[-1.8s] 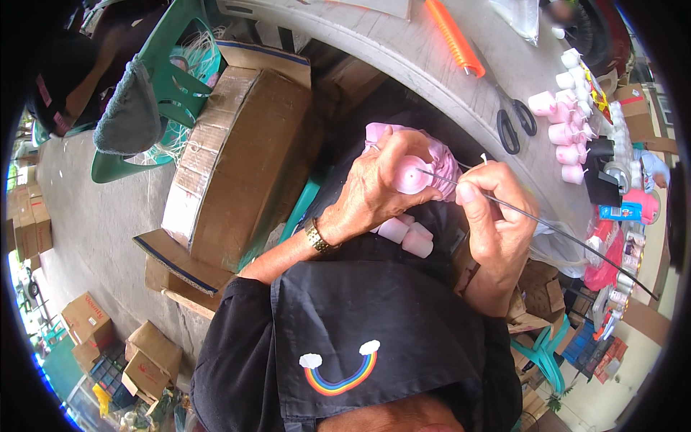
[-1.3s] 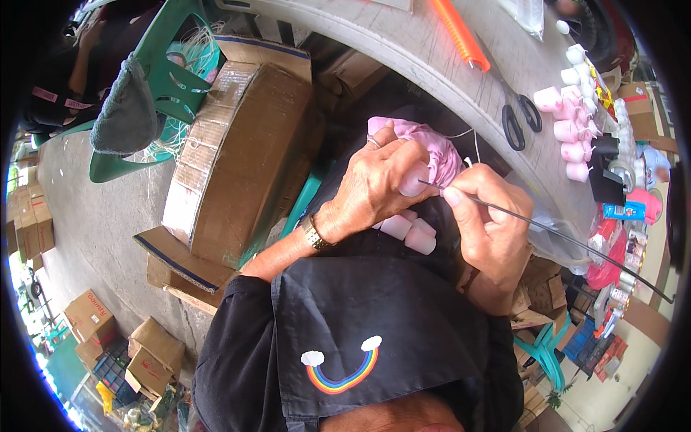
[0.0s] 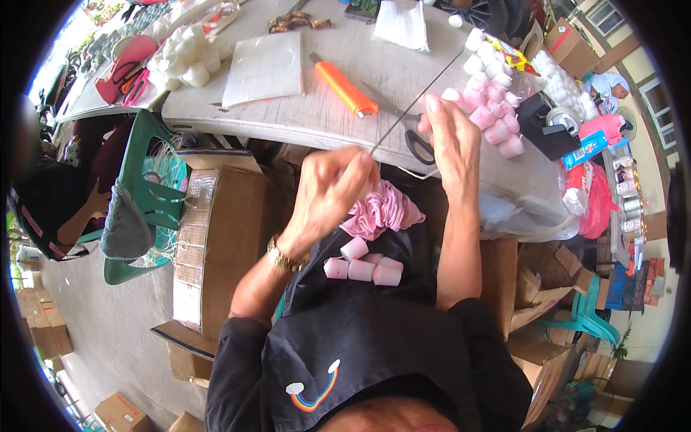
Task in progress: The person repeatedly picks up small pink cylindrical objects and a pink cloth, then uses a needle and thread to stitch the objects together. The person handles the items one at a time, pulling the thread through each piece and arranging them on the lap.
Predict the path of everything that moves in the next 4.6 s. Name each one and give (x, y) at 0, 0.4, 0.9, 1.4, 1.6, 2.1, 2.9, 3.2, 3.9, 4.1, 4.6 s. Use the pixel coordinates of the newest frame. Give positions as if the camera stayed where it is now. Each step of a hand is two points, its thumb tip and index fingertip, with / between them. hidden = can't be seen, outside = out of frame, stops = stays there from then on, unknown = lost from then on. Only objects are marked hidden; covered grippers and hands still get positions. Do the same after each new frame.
small pink cylindrical candle: hidden hidden (378, 161) (380, 173) (379, 171) (365, 169) (356, 167) (352, 166) (352, 169) (358, 173) (361, 174)
long thin metal needle: (417, 99) (430, 67) stops
white wick string: (419, 176) (418, 177) (414, 201) hidden hidden hidden (372, 188) (378, 184) (387, 188) (385, 190) (365, 178)
left hand: (369, 157)/(367, 182) (432, 81)/(412, 83) (348, 140)/(383, 128) (335, 155)/(365, 154) (336, 156)/(361, 152) (340, 164)/(350, 149) (336, 165)/(341, 142) (339, 169)/(335, 141) (351, 178)/(337, 141) (358, 183)/(345, 144) (358, 184)/(343, 144)
right hand: (429, 101)/(419, 108) (432, 167)/(424, 163) (419, 187)/(420, 183) (389, 177)/(394, 173) (388, 175)/(393, 171) (381, 172)/(385, 168) (377, 180)/(382, 173) (385, 183)/(390, 178) (387, 191)/(392, 185) stops

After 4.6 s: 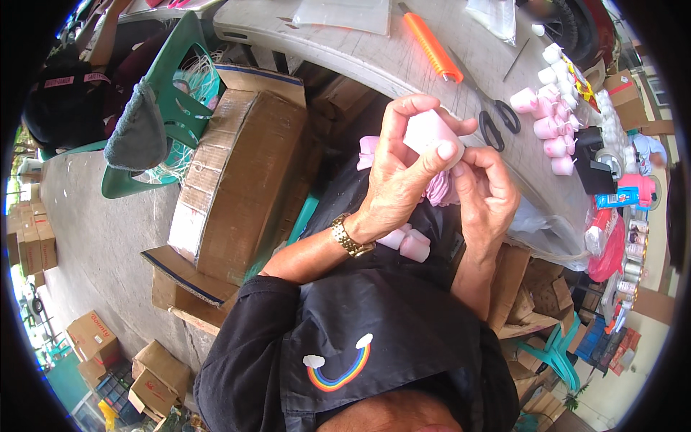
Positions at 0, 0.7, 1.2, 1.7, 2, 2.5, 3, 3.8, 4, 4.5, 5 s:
small pink cylindrical candle: (433, 137) (438, 139) (459, 170) (406, 215) (415, 197) (419, 188) stops
small pink cylindrical candle: hidden hidden hidden hidden hidden hidden hidden (509, 241) (508, 226) (435, 191) (413, 187)
pink cloth: (437, 187) (437, 187) (437, 187) (437, 187) (437, 187) (445, 241) (365, 208) (367, 217) (341, 182) (382, 207) (366, 212)
white wick string: (441, 142) (415, 115) (488, 173) (495, 299) (441, 250) (407, 222) (410, 224) (447, 246) (451, 245) hidden hidden
left hand: (449, 146)/(432, 100) (465, 158)/(445, 104) (468, 195)/(492, 134) (415, 226)/(436, 219) (419, 217)/(435, 189) (423, 231)/(422, 222) (350, 185)/(354, 179) (377, 177)/(395, 156) (365, 188)/(375, 165) (404, 213)/(405, 182) (396, 208)/(394, 163)
right hand: (457, 162)/(463, 159) (463, 161)/(462, 158) (505, 167)/(501, 165) (606, 403)/(600, 405) (514, 274)/(514, 276) (444, 257)/(448, 255) (447, 264)/(450, 264) (505, 243)/(504, 237) (502, 232)/(505, 218) (408, 216)/(443, 156) (410, 242)/(400, 225)

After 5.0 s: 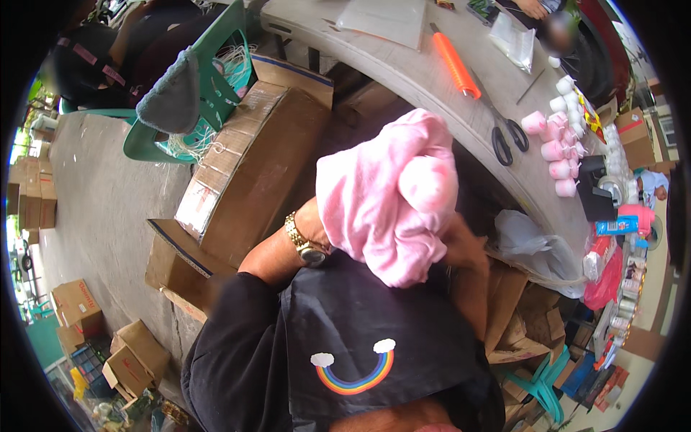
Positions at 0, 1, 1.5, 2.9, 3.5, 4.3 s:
small pink cylindrical candle: (428, 184) (412, 179) (405, 177) (459, 192) (475, 182) (403, 159)
pink cloth: (383, 200) (410, 174) (404, 189) (422, 38) (427, 53) (427, 53)
white wick string: hidden hidden (458, 256) (458, 256) (458, 256) (440, 229)
left hand: (410, 201)/(413, 160) (428, 172)/(433, 163) (415, 162)/(412, 163) (429, 38)/(430, 30) (474, 188)/(497, 165) (423, 152)/(428, 165)
right hand: (417, 244)/(409, 226) (393, 201)/(416, 212) (480, 202)/(489, 171) (458, 198)/(466, 175) (472, 183)/(472, 168) (438, 167)/(442, 163)

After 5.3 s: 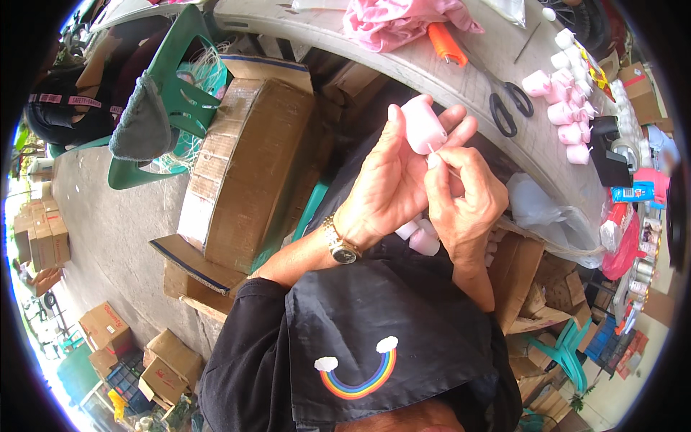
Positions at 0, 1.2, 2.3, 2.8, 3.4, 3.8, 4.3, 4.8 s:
small pink cylindrical candle: (423, 125) (418, 124) (432, 145) (430, 162) (431, 217) (449, 221) (459, 211) (458, 208)
white wick string: (434, 154) (441, 219) (440, 198) (475, 147) (546, 225) (547, 247) (526, 243) (471, 180)
left hand: (385, 103)/(432, 98) (391, 111)/(421, 95) (448, 170)/(426, 98) (438, 169)/(442, 145) (446, 197)/(455, 212) (433, 245)/(470, 225) (455, 231)/(462, 203) (463, 228)/(462, 196)
right hand: (433, 156)/(443, 157) (443, 152)/(445, 143) (457, 149)/(453, 132) (523, 150)/(517, 155) (659, 262)/(655, 278) (620, 301)/(618, 303) (594, 275)/(592, 277) (474, 206)/(476, 200)

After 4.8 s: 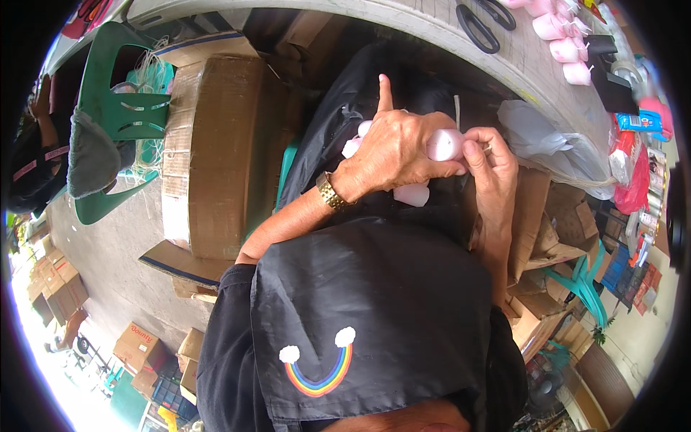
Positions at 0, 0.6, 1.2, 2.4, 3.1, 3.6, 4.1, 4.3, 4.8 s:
small pink cylindrical candle: (445, 146) (444, 146) (438, 147) (429, 147) (432, 148) (429, 147) (429, 143) (429, 132) (435, 122)
orange utility knife: outside outside outside (469, 131) (459, 156) (459, 146) (457, 137) (453, 148) (461, 135)
white wick string: (457, 111) (466, 111) (443, 95) (446, 93) (445, 91) stops
left hand: (455, 168)/(447, 131) (453, 169)/(452, 127) (441, 172)/(450, 135) (444, 174)/(437, 149) (439, 172)/(432, 147) (442, 175)/(439, 147) (440, 170)/(434, 140) (446, 158)/(428, 134) (444, 135)/(421, 116)
right hand: (463, 141)/(464, 134) (486, 131)/(473, 119) outside (476, 150)/(471, 128) (441, 162)/(471, 152) (436, 163)/(465, 149) (435, 155)/(466, 140) (434, 151)/(467, 142) (438, 139)/(468, 146)

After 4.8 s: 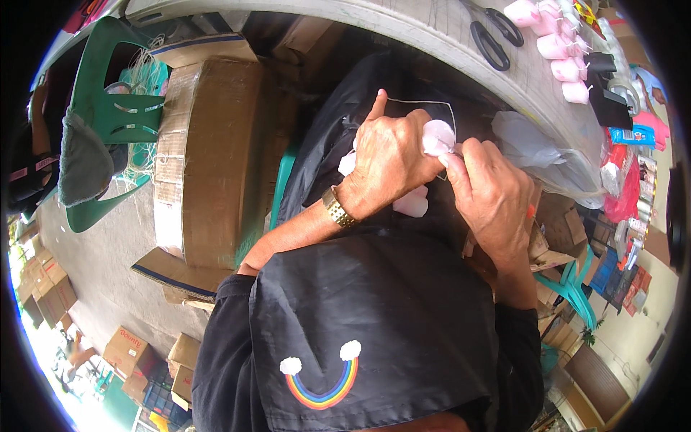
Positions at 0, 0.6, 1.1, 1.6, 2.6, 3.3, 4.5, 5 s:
small pink cylindrical candle: (437, 137) (436, 138) (427, 137) (437, 167) hidden (439, 198) stops
small pink cylindrical candle: hidden hidden hidden hidden hidden hidden (522, 147) (422, 111)
pink cloth: outside outside outside outside outside outside (70, 118) (298, 155)
orange utility knife: (462, 151) (477, 80) (483, 18) stops
white wick string: (447, 104) (445, 101) (434, 96) (453, 105) (430, 203) (432, 210) (489, 188) (438, 183)
left hand: (445, 150)/(424, 130) (461, 156)/(431, 129) (460, 149)/(442, 139) (415, 107)/(462, 153) (434, 229)/(442, 224) (422, 125)/(439, 120) (145, 50)/(161, 13) (333, 132)/(336, 128)
right hand: (442, 155)/(470, 164) (482, 97)/(503, 119) (465, 109)/(454, 85) (462, 157)/(452, 161) (469, 197)/(468, 193) (462, 184)/(466, 183) (544, 144)/(539, 132) (447, 122)/(462, 93)

